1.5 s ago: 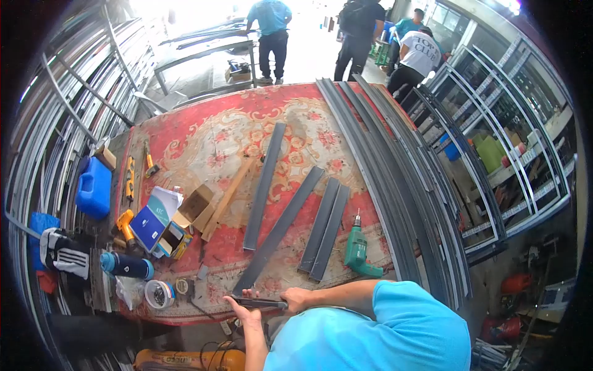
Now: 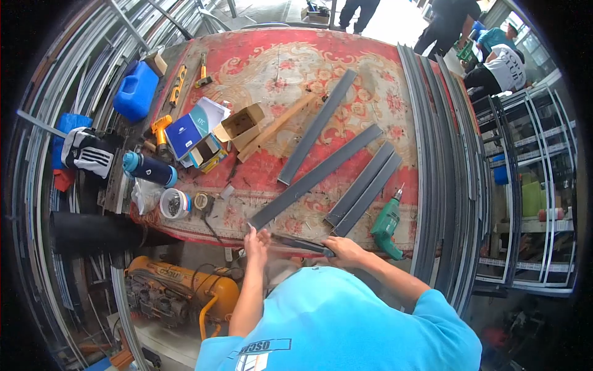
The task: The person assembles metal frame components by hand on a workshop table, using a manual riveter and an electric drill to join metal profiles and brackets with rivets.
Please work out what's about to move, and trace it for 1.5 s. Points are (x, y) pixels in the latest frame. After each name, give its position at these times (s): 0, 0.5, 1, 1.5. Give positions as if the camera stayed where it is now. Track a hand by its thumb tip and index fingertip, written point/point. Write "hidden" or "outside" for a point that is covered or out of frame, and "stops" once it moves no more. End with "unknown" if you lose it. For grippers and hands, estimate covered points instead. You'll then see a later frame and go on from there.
black manual riveter: (301, 245) (357, 236) (357, 257) (361, 258)
long gray metal profile: (318, 174) (320, 173) (336, 168) (345, 124)
left hand: (251, 228)/(258, 228) (289, 215)/(283, 194) (297, 214)/(293, 196) (326, 171)/(317, 157)
right hand: (328, 260)/(323, 244) (366, 261)/(367, 249) (360, 282)/(366, 271) (364, 283)/(370, 274)

